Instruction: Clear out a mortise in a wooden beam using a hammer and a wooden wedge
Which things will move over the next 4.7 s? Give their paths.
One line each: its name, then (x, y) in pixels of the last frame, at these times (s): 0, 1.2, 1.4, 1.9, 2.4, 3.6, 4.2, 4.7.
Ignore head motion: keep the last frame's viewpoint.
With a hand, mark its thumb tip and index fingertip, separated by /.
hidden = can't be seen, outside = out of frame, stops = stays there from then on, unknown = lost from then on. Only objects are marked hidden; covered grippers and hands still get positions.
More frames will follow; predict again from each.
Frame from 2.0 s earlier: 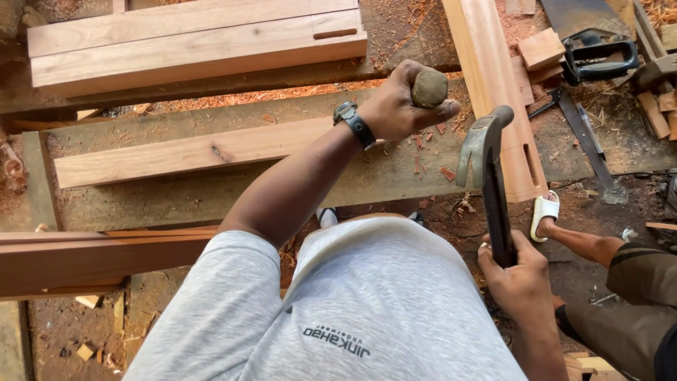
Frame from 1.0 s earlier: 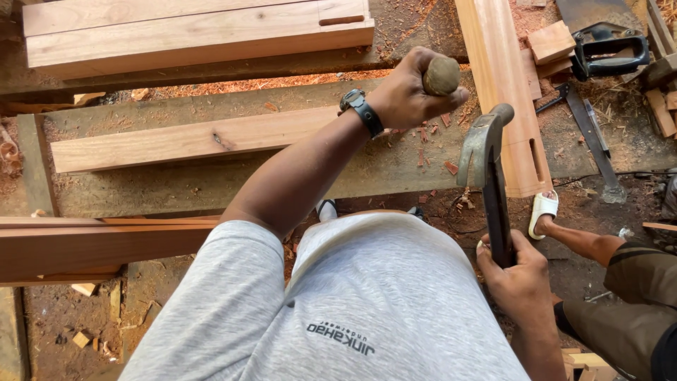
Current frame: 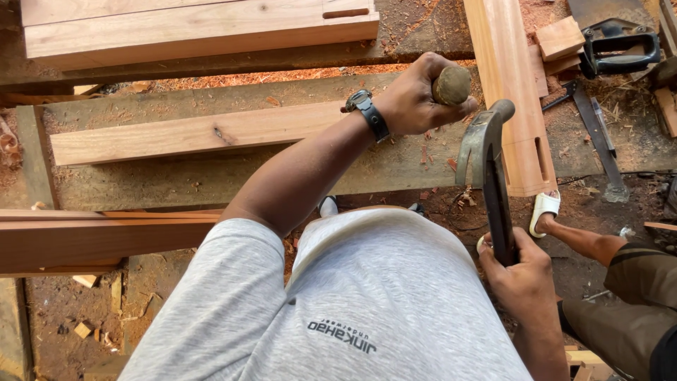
claw hammer with dark handle: (493, 169) (465, 121) (522, 103) (486, 107) (471, 110) (513, 110) (603, 78) (519, 114)
chisel with round wooden handle: (452, 86) (432, 86) (429, 86) (420, 81) hidden (419, 100) (423, 95) (414, 108)
left hand: (479, 108)/(447, 112) (440, 113)/(432, 71) (439, 108)/(431, 70) (435, 108)/(429, 80) (444, 109)/(423, 95) (433, 112)/(435, 91) (432, 118)/(431, 86) (433, 119)/(423, 109)
right hand: (485, 247)/(487, 244) (500, 209)/(515, 199) (532, 200)/(551, 187) (518, 202)/(528, 187) (510, 205)/(521, 187) (524, 197)/(533, 185) (528, 195)/(536, 195) (521, 198)/(527, 186)

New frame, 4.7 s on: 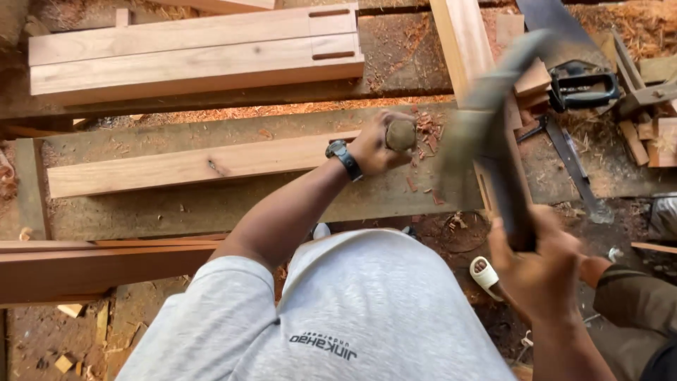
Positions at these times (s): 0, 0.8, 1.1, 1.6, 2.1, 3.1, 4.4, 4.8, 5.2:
claw hammer with dark handle: (495, 143) (434, 156) (468, 179) (495, 203) (497, 193) (570, 159) (576, 166) (509, 135) (435, 137)
chisel with round wooden handle: (400, 134) (397, 91) (395, 70) (427, 116) (421, 126) (407, 111) (417, 104) (405, 101) hidden
left hand: (417, 145)/(408, 135) (410, 141)/(411, 128) (435, 71)/(427, 78) (441, 144)/(433, 107) (438, 150)/(424, 116) (415, 141)/(413, 106) (426, 130)/(419, 94) (418, 121)/(410, 92) (415, 131)/(410, 117)
right hand: (500, 222)/(505, 210) (472, 231)/(480, 220) (461, 245)/(463, 242) (468, 264)/(472, 263) (470, 265)/(475, 264) (501, 227)/(506, 221) (514, 220)/(519, 217) (507, 214)/(516, 209) (476, 221)/(482, 202)

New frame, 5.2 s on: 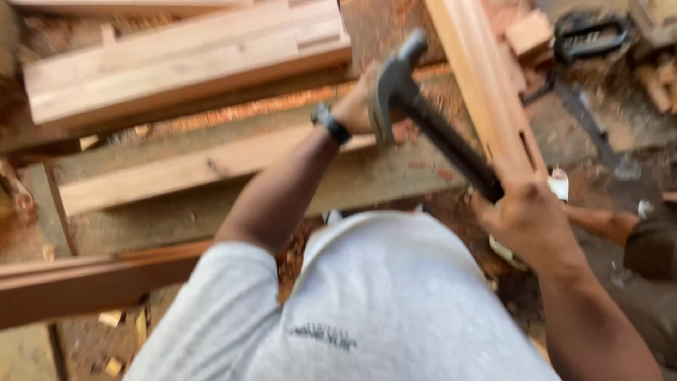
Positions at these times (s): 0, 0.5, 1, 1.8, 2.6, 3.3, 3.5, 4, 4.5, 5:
claw hammer with dark handle: (425, 116) (428, 129) (434, 125) (477, 150) (444, 194) (439, 190) (439, 188) stops
chisel with round wooden handle: hidden hidden hidden hidden (401, 75) (417, 87) (417, 86) (419, 79) stops
left hand: (406, 114)/(398, 100) (404, 121)/(395, 95) (408, 134)/(388, 101) (446, 129)/(447, 116) (434, 86)/(433, 83) (448, 99)/(420, 104) (450, 98)/(416, 103) (446, 93)/(423, 93) (449, 91)/(425, 91) (446, 92)/(421, 97)
right hand: (477, 198)/(482, 177) (481, 206)/(490, 186) (489, 210)/(498, 188) (483, 224)/(484, 217) (453, 239)/(465, 235) (458, 246)/(466, 233) (472, 253)/(479, 238) (481, 262)/(486, 240) (483, 266)/(488, 239) (452, 241)/(456, 208)

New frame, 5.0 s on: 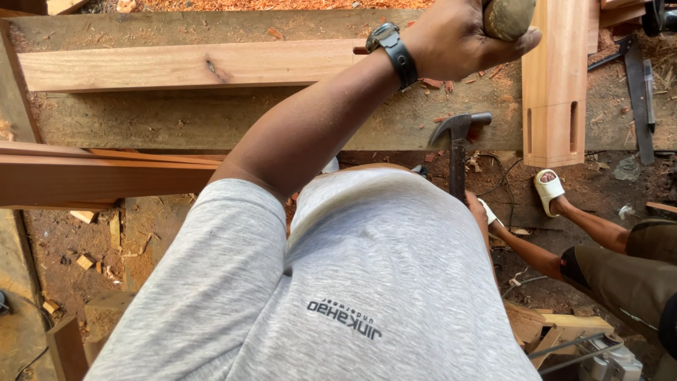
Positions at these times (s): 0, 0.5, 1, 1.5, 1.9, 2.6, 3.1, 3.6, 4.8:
claw hammer with dark handle: (457, 151) (465, 150) (637, 95) (569, 76) (568, 71) (517, 84) (518, 75) (515, 79) (583, 84)
chisel with round wooden handle: (509, 17) (495, 23) (484, 24) (468, 20) (465, 18) hidden hidden hidden (476, 30)
left hand: (538, 37)/(500, 38) (522, 43)/(488, 52) (514, 42)/(479, 54) (486, 39)/(484, 44) (503, 42)/(498, 48) (499, 49)/(481, 14) (505, 48)/(485, 23) (501, 50)/(472, 47) (500, 54)/(508, 54)
right hand: (458, 212)/(473, 179) (465, 200)/(480, 163) (594, 177)/(669, 131) (567, 166)/(612, 114) (573, 163)/(623, 112) (550, 168)/(582, 109) (549, 165)/(579, 107) (546, 167)/(569, 111) (590, 178)/(643, 123)

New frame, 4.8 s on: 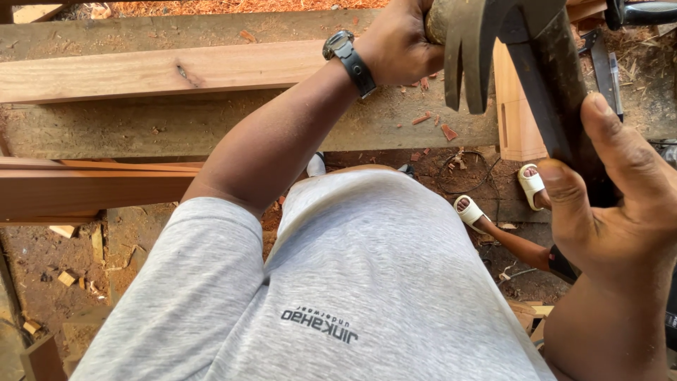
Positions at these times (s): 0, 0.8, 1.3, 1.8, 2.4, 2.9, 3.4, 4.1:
claw hammer with dark handle: (537, 69) (472, 67) (467, 64) (471, 61) (469, 71) (473, 60) (487, 65) (458, 72)
left hand: (463, 45)/(470, 44) (458, 49)/(440, 30) (452, 52)/(443, 17) (461, 51)/(456, 22) (465, 55)/(441, 46) (461, 53)/(439, 43) (447, 55)/(436, 21) (442, 59)/(433, 30)
right hand: (550, 161)/(595, 105) (503, 155)/(525, 99) (504, 151)/(524, 98) (505, 154)/(530, 99) (500, 156)/(520, 98) (503, 154)/(527, 99) (509, 156)/(541, 101) (489, 158)/(507, 103)

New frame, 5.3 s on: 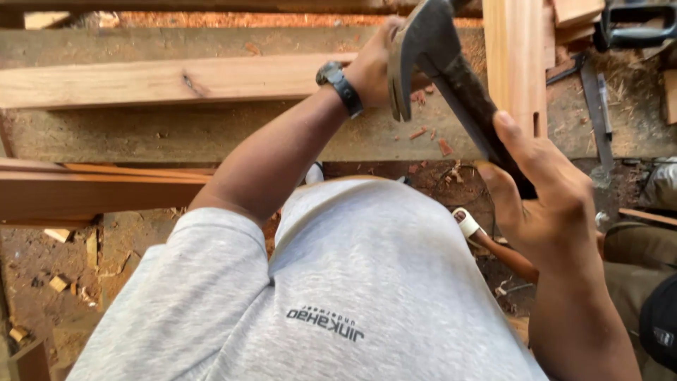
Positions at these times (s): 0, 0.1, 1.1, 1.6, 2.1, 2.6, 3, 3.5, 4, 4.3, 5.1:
claw hammer with dark handle: (455, 83) (501, 70) (528, 119) (528, 117) (449, 86) (477, 111) (518, 126) (504, 127) (480, 98) (461, 90) (530, 92)
chisel with round wooden handle: hidden (409, 46) outside (428, 41) (442, 24) (455, 7) (446, 55) (444, 50) (424, 35) (423, 36) (418, 39)
left hand: (436, 74)/(419, 45) (446, 64)/(423, 68) outside/(486, 11) (472, 56)/(426, 64) (432, 73)/(427, 46) (489, 30)/(482, 10) (481, 79)/(449, 64) (472, 79)/(469, 47) (456, 72)/(442, 47) (449, 75)/(443, 19) (442, 65)/(429, 46)
right hand: (488, 167)/(509, 117) (508, 170)/(542, 119) (515, 198)/(546, 164) (519, 203)/(557, 166) (486, 173)/(507, 131) (485, 198)/(512, 155) (506, 212)/(542, 177) (497, 211)/(531, 173) (487, 183)/(520, 141) (474, 170)/(498, 125) (504, 174)/(549, 135)

